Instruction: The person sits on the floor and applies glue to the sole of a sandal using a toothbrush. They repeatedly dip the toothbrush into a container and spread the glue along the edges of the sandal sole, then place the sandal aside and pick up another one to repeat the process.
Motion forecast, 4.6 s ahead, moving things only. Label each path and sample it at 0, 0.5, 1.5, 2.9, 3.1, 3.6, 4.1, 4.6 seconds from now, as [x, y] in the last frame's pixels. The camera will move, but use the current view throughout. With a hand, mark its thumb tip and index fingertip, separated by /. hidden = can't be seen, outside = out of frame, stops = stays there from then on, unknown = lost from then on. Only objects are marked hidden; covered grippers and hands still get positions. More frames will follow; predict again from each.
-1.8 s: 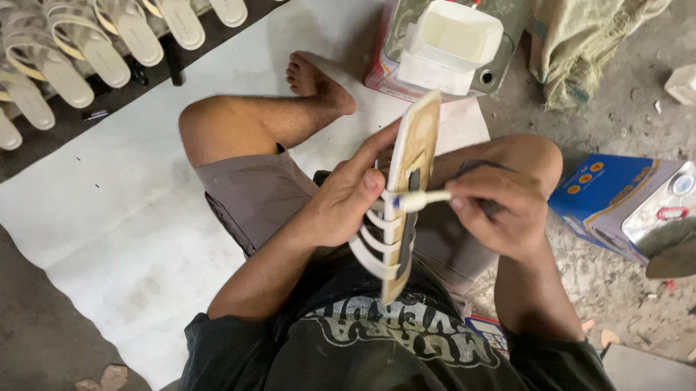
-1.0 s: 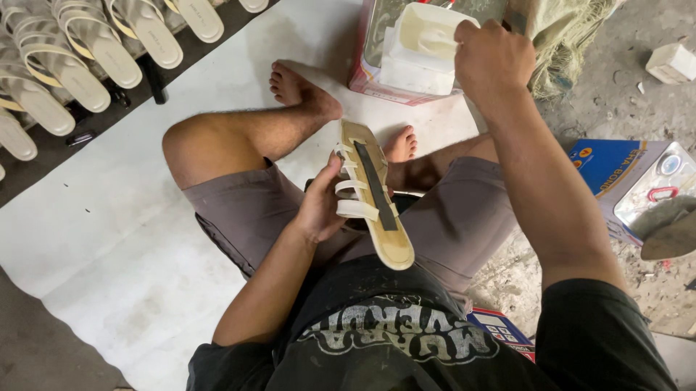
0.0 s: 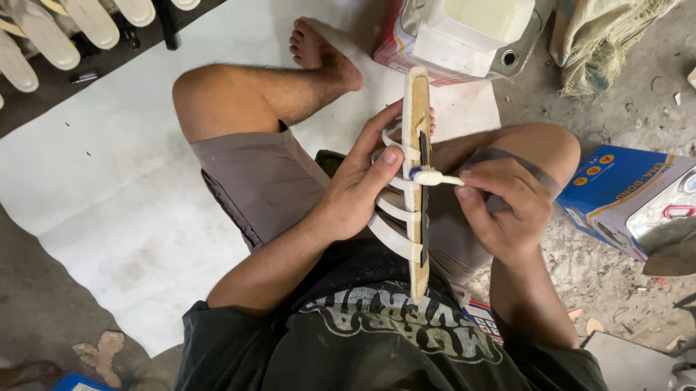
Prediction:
white and blue toothbrush: [461, 181] [465, 178] [474, 184] [482, 213] [482, 200] [514, 187] [442, 178] [423, 181]
cream strappy sandal: [414, 185] [415, 191] [417, 198] [418, 182] [422, 184] [411, 110] [387, 96] [377, 97]
left hand: [396, 151]/[403, 106] [397, 157]/[405, 108] [402, 164]/[411, 116] [411, 206]/[387, 104] [414, 208]/[394, 107] [377, 151]/[344, 63] [334, 127]/[409, 140] [329, 125]/[390, 136]
right hand: [462, 181]/[471, 175] [465, 180]/[473, 174] [475, 184]/[484, 180] [481, 211]/[489, 204] [483, 197]/[495, 190] [453, 212]/[445, 197] [450, 183]/[456, 163] [430, 183]/[429, 175]

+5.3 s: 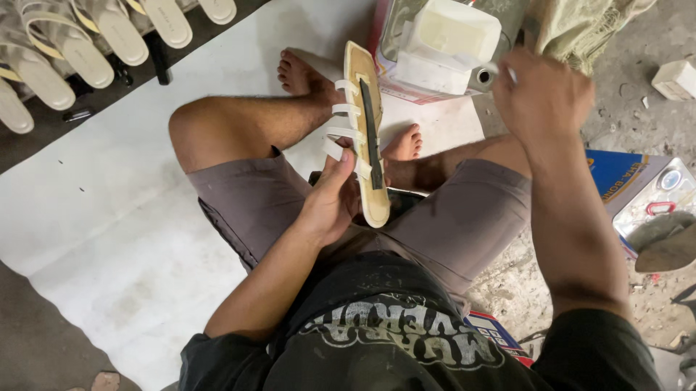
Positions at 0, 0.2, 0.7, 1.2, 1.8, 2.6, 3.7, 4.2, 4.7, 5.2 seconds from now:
white and blue toothbrush: [507, 74] [462, 141] [437, 186] [442, 201] [443, 199] [445, 241] [502, 76] [430, 180] [433, 201] [456, 161]
cream strappy sandal: [363, 133] [373, 133] [383, 129] [378, 131] [375, 133] [380, 138] [355, 149] [391, 149] [385, 151] [404, 172]
left hand: [345, 152]/[364, 143] [355, 162]/[383, 154] [374, 175]/[395, 160] [369, 169]/[395, 162] [371, 172]/[393, 163] [365, 154]/[398, 150] [372, 170]/[345, 133] [390, 187]/[380, 184] [391, 180]/[378, 157] [396, 186]/[382, 114]
right hand: [504, 71]/[508, 67] [466, 145]/[465, 137] [441, 185]/[444, 179] [442, 199]/[446, 194] [446, 196]/[448, 190] [416, 220]/[440, 203] [504, 74]/[502, 69] [435, 188]/[434, 176] [435, 202]/[436, 195] [462, 165]/[467, 155]

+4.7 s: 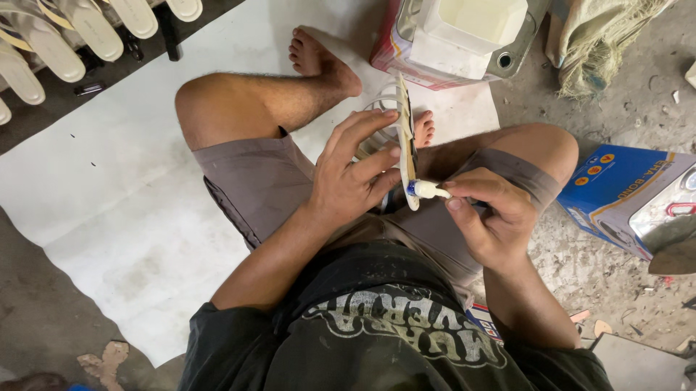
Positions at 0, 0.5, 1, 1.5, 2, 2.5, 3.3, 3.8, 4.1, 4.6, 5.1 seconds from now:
white and blue toothbrush: [449, 195] [477, 155] [472, 133] [469, 151] [468, 170] [473, 160] [482, 155] [523, 94] [517, 20] [471, 155] [462, 172]
cream strappy sandal: [402, 141] [422, 163] [416, 190] [408, 187] [406, 180] [410, 189] [412, 191] [389, 170] [391, 189] [403, 174] [411, 170]
left hand: [407, 172]/[396, 146] [413, 178]/[403, 101] [413, 165]/[426, 94] [406, 151]/[417, 84] [400, 141]/[406, 78] [407, 149]/[417, 87] [409, 158]/[421, 94] [349, 112]/[380, 108] [372, 152]/[391, 146] [388, 156]/[396, 150] [400, 167]/[405, 147]
right hand: [451, 197]/[453, 189] [483, 160]/[489, 149] [476, 139]/[481, 129] [470, 152]/[478, 150] [471, 166]/[475, 162] [482, 159]/[484, 154] [487, 152]/[490, 146] [514, 89]/[517, 87] [519, 22]/[518, 22] [475, 157]/[475, 146] [462, 174]/[466, 166]

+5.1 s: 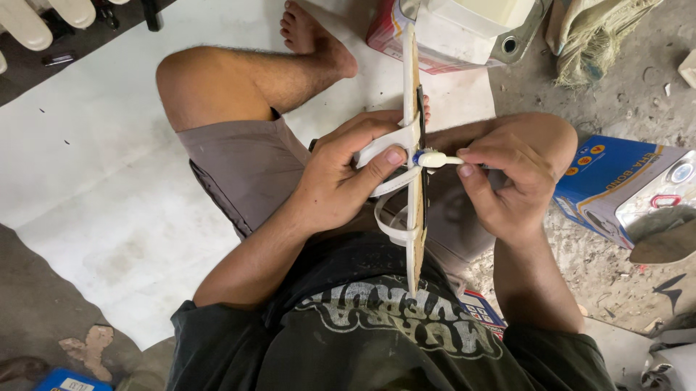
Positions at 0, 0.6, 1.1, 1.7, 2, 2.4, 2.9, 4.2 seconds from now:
white and blue toothbrush: [463, 161] [462, 175] [450, 192] [456, 199] [451, 211] [485, 100] [542, 63] [488, 82]
cream strappy sandal: [412, 157] [407, 154] [405, 146] [406, 148] [402, 145] [400, 118] [439, 154] [458, 166]
left hand: [400, 154]/[406, 132] [397, 151]/[400, 128] [394, 140]/[401, 117] [394, 140]/[404, 123] [393, 135]/[402, 117] [393, 147]/[392, 117] [414, 188]/[384, 136] [404, 156]/[415, 130]
right hand: [463, 162]/[468, 154] [466, 173]/[470, 168] [451, 190]/[455, 185] [457, 196]/[461, 190] [453, 209]/[459, 202] [477, 126]/[428, 123] [533, 112]/[498, 87] [465, 138]/[481, 125]

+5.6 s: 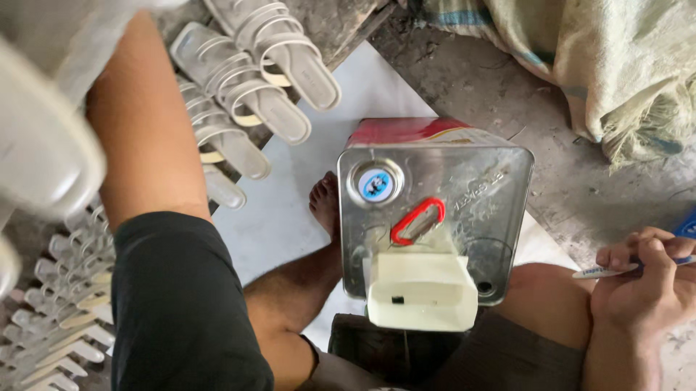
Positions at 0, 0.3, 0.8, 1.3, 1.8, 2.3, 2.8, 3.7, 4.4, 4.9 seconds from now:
white and blue toothbrush: [644, 264] [649, 284] [655, 284] [647, 271] outside outside outside outside outside outside
cream strappy sandal: [272, 43] [272, 43] [272, 43] [272, 43] [351, 314] outside outside outside outside outside
right hand: [649, 254]/[660, 260] [666, 265]/[654, 271] [679, 274]/[661, 274] [666, 257]/[657, 260] outside outside outside outside outside outside

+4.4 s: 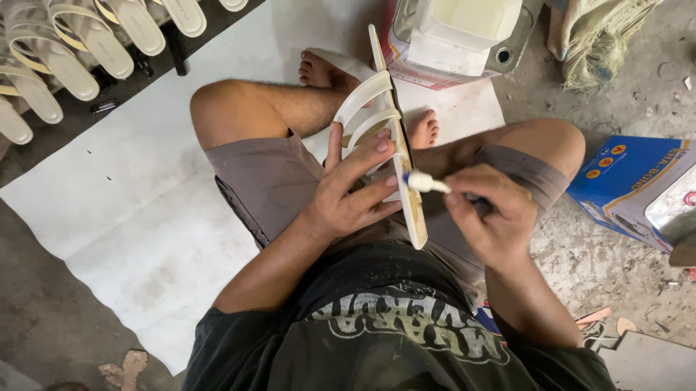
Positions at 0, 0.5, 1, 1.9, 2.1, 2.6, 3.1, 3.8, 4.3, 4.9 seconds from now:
white and blue toothbrush: [450, 191] [450, 198] [501, 19] [448, 180] [451, 196] [454, 175] [457, 193] [460, 178] [459, 186] [470, 184]
cream strappy sandal: [394, 137] [395, 136] [389, 161] [404, 139] [404, 138] [414, 179] [419, 171] [417, 189] [417, 192] [417, 196]
left hand: [408, 200]/[394, 178] [408, 198]/[393, 183] [408, 194]/[380, 134] [414, 196]/[404, 172] [413, 195]/[405, 160] [417, 220]/[409, 153] [423, 224]/[405, 131] [398, 191]/[404, 116] [385, 175]/[401, 111] [386, 168]/[398, 113]
right hand: [451, 191]/[455, 181] [450, 201]/[452, 192] [511, 29]/[508, 22] [452, 183]/[452, 173] [452, 198]/[453, 190] [457, 182]/[460, 172] [456, 195]/[461, 188] [459, 178]/[467, 171] [458, 183]/[465, 181] [478, 183]/[481, 177]

